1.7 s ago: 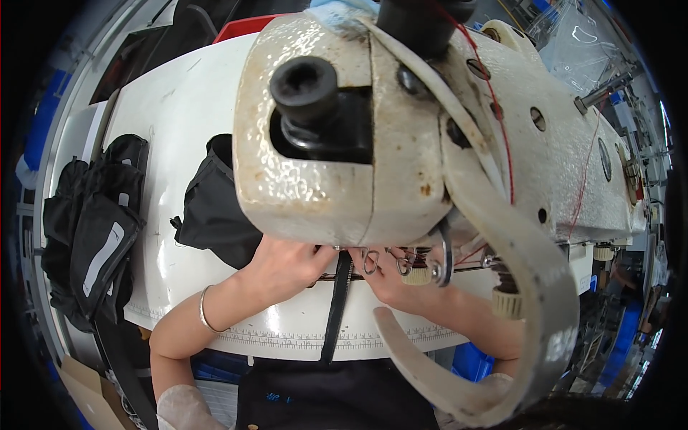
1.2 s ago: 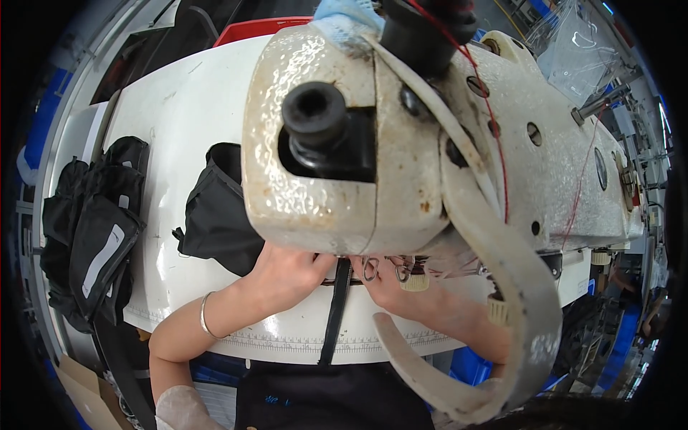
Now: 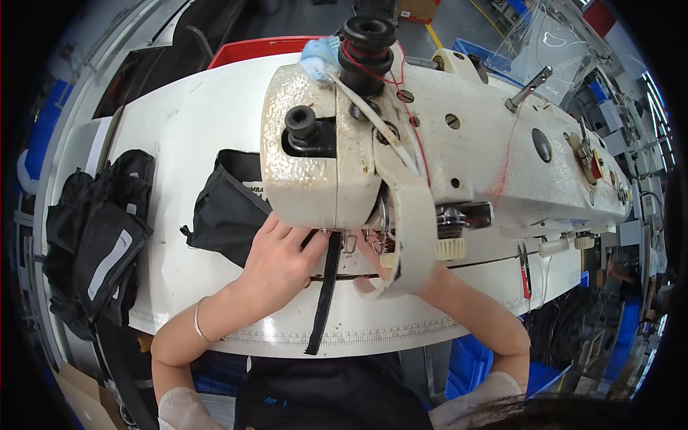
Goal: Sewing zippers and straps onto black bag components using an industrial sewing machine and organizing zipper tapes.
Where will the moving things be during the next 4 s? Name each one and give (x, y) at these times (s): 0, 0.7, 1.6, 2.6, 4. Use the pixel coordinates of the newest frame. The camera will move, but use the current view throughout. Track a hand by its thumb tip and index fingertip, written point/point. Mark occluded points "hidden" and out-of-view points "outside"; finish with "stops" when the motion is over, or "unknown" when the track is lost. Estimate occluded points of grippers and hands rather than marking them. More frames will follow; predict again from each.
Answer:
black zippered pouch with grey stripe: (230, 212) (227, 243) (227, 262) (302, 276) (295, 271)
left hand: (311, 258)/(321, 235) (305, 264)/(328, 244) (317, 261)/(332, 247) (309, 354)/(320, 347) (323, 342)/(332, 332)
right hand: (377, 265)/(371, 256) (360, 283)/(353, 276) (351, 289)/(346, 274) (359, 339)/(349, 328) (366, 351)/(356, 334)

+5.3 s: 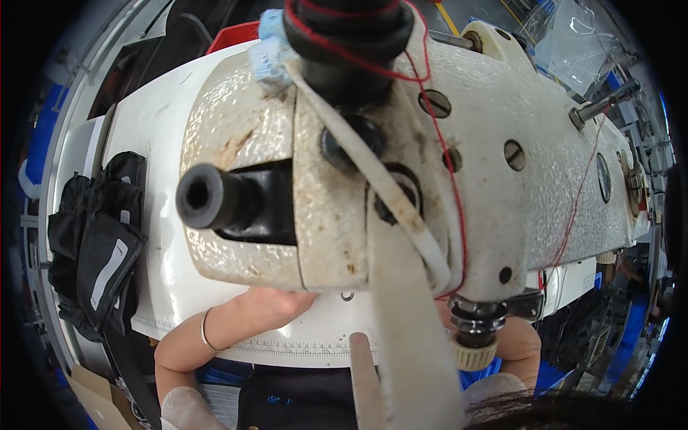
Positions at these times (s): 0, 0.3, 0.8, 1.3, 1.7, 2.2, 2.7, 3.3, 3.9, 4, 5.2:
black zippered pouch with grey stripe: hidden hidden hidden hidden (256, 257) (236, 146) (238, 184) (317, 347) (511, 379) (529, 380) hidden
left hand: (309, 278)/(326, 265) (313, 276)/(330, 262) (313, 284)/(328, 268) (319, 281)/(334, 267) (320, 281)/(337, 269) (309, 243)/(318, 233) (300, 253)/(305, 244) (239, 314)/(230, 309) (302, 370)/(305, 331) (308, 357)/(315, 328) (345, 358)/(350, 348)
right hand: (367, 286)/(364, 271) (363, 283)/(360, 269) (369, 285)/(367, 276) (381, 283)/(375, 276) (373, 290)/(357, 275) (381, 259)/(364, 246) (350, 283)/(354, 273) (389, 315)/(399, 317) (498, 390)/(495, 380) (530, 386)/(526, 378) (507, 342)/(511, 334)

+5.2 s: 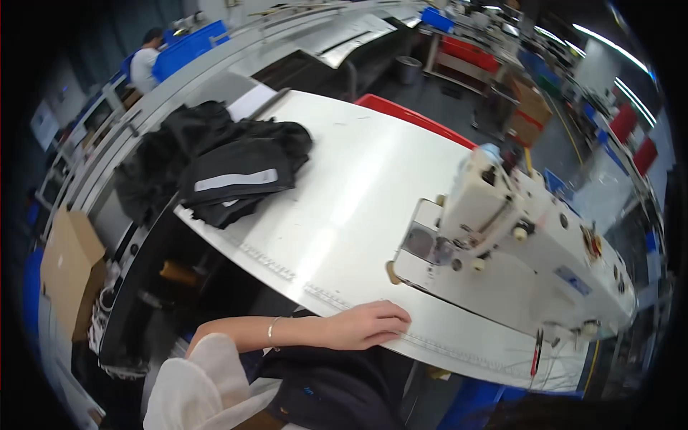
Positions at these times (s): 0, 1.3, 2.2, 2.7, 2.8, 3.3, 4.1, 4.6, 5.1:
black pouch with grey stripe and white label: (237, 178) (348, 223) (338, 248) (372, 275) (379, 265) (377, 273) (394, 233) stops
left hand: (392, 337)/(401, 330) (258, 186)/(266, 180) (349, 205)/(357, 195) (419, 232)/(425, 222) (425, 224)/(436, 216) (431, 223)/(443, 214) (407, 203)/(412, 181) (112, 372)/(116, 366) outside
right hand: (490, 416)/(494, 413) (384, 190)/(361, 189) (357, 262)/(359, 241) (390, 330)/(390, 299) (396, 319)/(396, 288) (413, 297)/(408, 279) (413, 310)/(421, 274) (304, 315)/(273, 296) (311, 297)/(280, 283)

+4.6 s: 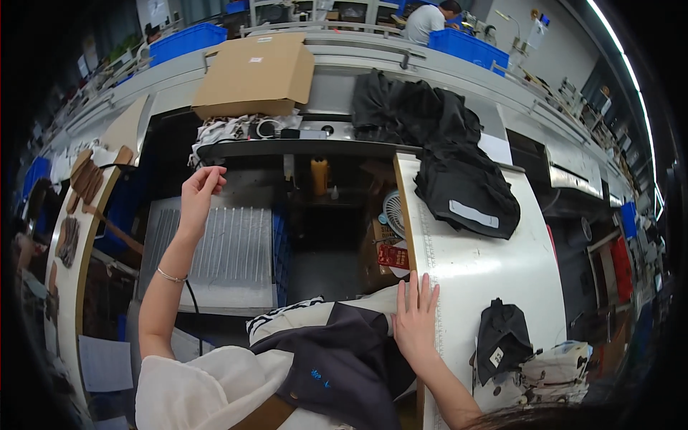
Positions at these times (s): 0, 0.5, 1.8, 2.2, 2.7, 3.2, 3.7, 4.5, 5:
translucent plastic sheet: (210, 253) (210, 253) (186, 245) (180, 233) (181, 218) (173, 219) (175, 206) (181, 199) (175, 201)
left hand: (219, 169)/(226, 170) (163, 253)/(165, 251) (186, 306)/(190, 308) (161, 267)/(150, 264) (162, 260)/(152, 259) (173, 237)/(172, 239) (199, 243)/(192, 243) (225, 262)/(222, 260) (244, 261)/(244, 258)
right hand: (399, 317)/(403, 285) (414, 312)/(412, 282) (226, 290)/(222, 284) (216, 272)/(220, 268) (220, 229)/(222, 236) (219, 239)/(224, 242) (218, 226)/(221, 228) (212, 209)/(216, 211) (204, 220)/(208, 223)

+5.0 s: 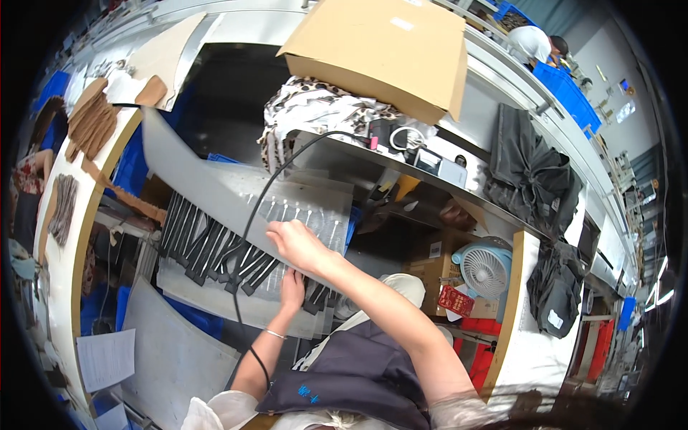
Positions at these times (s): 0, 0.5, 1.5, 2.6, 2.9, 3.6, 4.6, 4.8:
translucent plastic sheet: (231, 199) (229, 194) (252, 186) (257, 172) (254, 173) (223, 225) (229, 269) (223, 282)
left hand: (298, 269)/(296, 262) (312, 279)/(314, 276) (193, 192)/(177, 184) (253, 208)/(249, 201) (241, 225)/(237, 210) (286, 239)/(267, 220) (298, 227)/(287, 213) (295, 237)/(290, 222)
right hand: (271, 232)/(276, 235) (261, 236)/(266, 237) (308, 224)/(304, 220) (311, 237)/(307, 232) (325, 221)/(319, 214) (273, 294)/(251, 271) (273, 330)/(252, 300) (273, 340)/(253, 311)

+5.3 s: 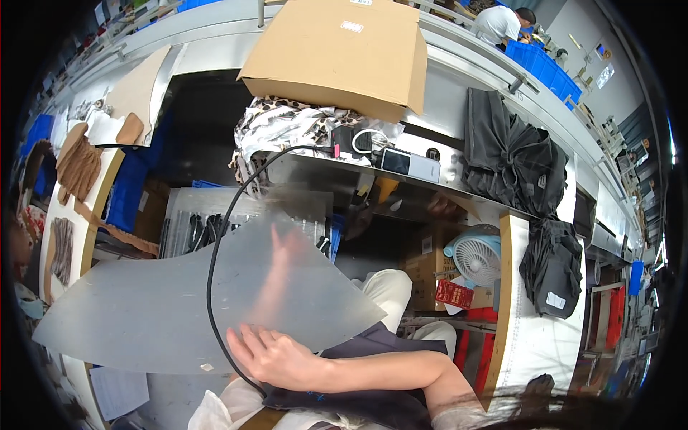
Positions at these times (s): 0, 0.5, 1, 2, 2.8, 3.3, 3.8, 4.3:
translucent plastic sheet: (210, 301) (192, 302) (125, 271) outside (178, 395) (187, 386) (187, 380) (187, 380)
bunch of black zipper tapes: (269, 291) (269, 291) (269, 291) (269, 291) (269, 291) (269, 291) (269, 291) (292, 271)
left hand: (294, 247)/(287, 238) (148, 280)/(159, 261) (139, 275)/(139, 273) outside (237, 421)/(228, 409) (228, 422)/(221, 418) (293, 300)/(293, 295) (319, 258)/(316, 254)
right hand: (256, 356)/(236, 330) (277, 337)/(244, 318) (295, 312)/(259, 287) (298, 329)/(276, 294) (329, 332)/(313, 314) (339, 331)/(329, 319) (331, 299)/(324, 299) (346, 273)/(340, 275)

